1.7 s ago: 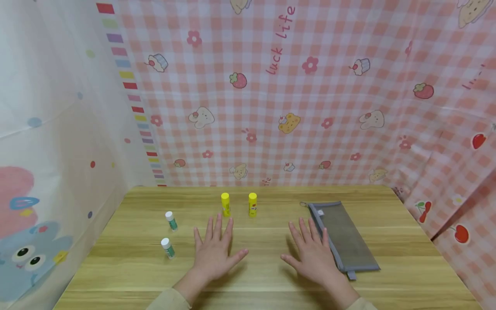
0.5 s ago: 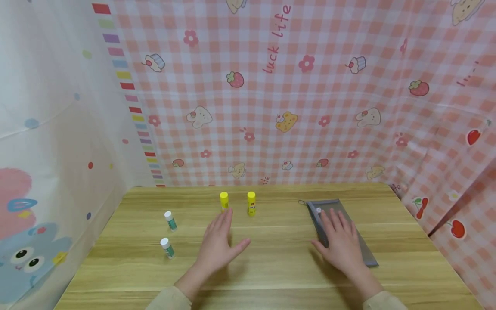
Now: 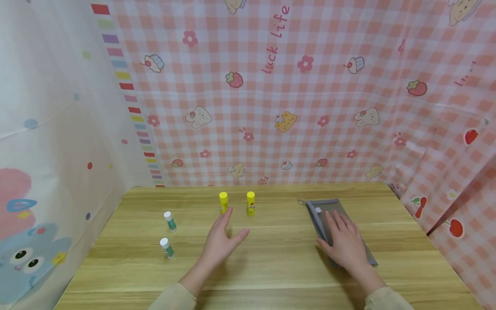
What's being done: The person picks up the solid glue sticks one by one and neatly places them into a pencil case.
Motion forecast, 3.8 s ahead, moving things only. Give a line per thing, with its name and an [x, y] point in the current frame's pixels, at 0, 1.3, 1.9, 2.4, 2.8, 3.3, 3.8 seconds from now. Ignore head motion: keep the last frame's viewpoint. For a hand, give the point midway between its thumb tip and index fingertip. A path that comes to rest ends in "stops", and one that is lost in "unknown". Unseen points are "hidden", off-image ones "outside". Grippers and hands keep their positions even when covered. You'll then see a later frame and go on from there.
left hand: [239, 214] [242, 203] [245, 201] [248, 198] stops

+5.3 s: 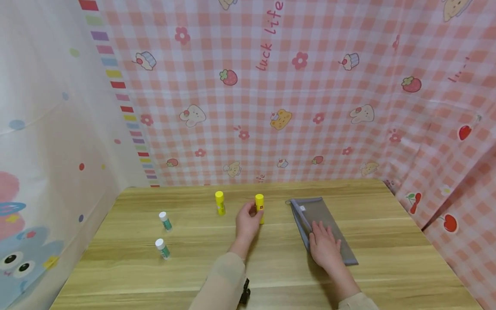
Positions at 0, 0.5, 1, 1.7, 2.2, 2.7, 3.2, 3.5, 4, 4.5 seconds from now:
yellow glue stick: [260, 208] [274, 217] [288, 226] [298, 231] [301, 233] [319, 221] stops
left hand: [259, 205] [273, 211] [286, 220] [295, 224] [298, 226] [297, 226] [297, 224] [294, 222] [273, 213] [249, 208]

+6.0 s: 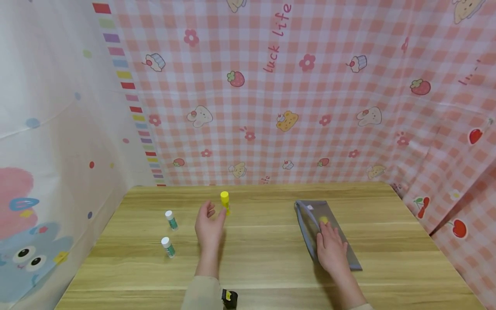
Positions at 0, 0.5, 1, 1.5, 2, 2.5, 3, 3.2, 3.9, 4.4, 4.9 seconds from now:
yellow glue stick: [226, 203] [226, 203] [226, 203] [226, 203] [225, 203] [225, 203] [229, 206] [233, 207] [250, 212] [263, 216] [278, 224]
left hand: [218, 203] [220, 199] [222, 198] [223, 198] [225, 196] [225, 197] [229, 199] [233, 200] [249, 203] [261, 206] [275, 213]

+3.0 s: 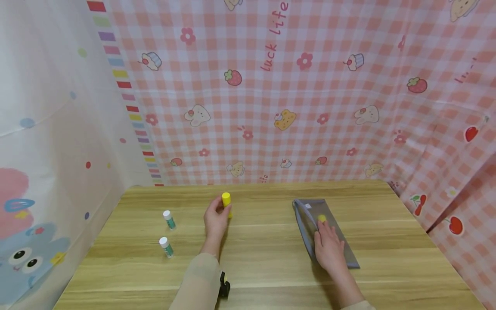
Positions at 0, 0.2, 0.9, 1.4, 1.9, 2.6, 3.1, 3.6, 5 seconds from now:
yellow glue stick: [227, 205] [231, 207] [248, 211] [262, 215] [276, 223] [294, 232] [301, 234] [304, 234] [315, 227]
left hand: [227, 199] [231, 200] [247, 202] [259, 205] [273, 212] [291, 221] [297, 222] [300, 223] [303, 223]

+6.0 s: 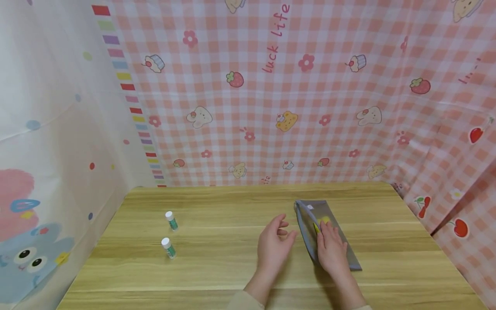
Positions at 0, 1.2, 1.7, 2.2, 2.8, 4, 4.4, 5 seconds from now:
left hand: [287, 220] [252, 218] [235, 221] [219, 223] [201, 223] [168, 231] [169, 236] [172, 239]

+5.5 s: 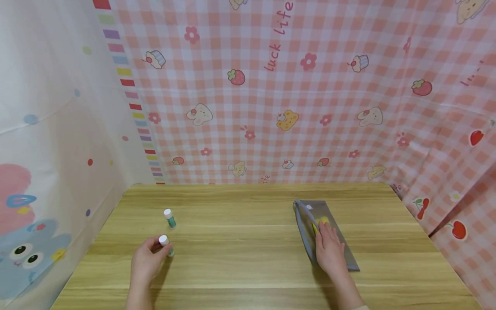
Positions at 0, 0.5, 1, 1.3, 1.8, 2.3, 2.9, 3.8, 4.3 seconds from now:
green glue stick with white cap: [167, 245] [169, 246] [177, 244] [183, 242] [197, 240] [213, 240] [233, 240] [268, 238] [283, 239]
left hand: [170, 239] [171, 239] [180, 236] [187, 234] [201, 232] [216, 230] [235, 230] [267, 226] [281, 226]

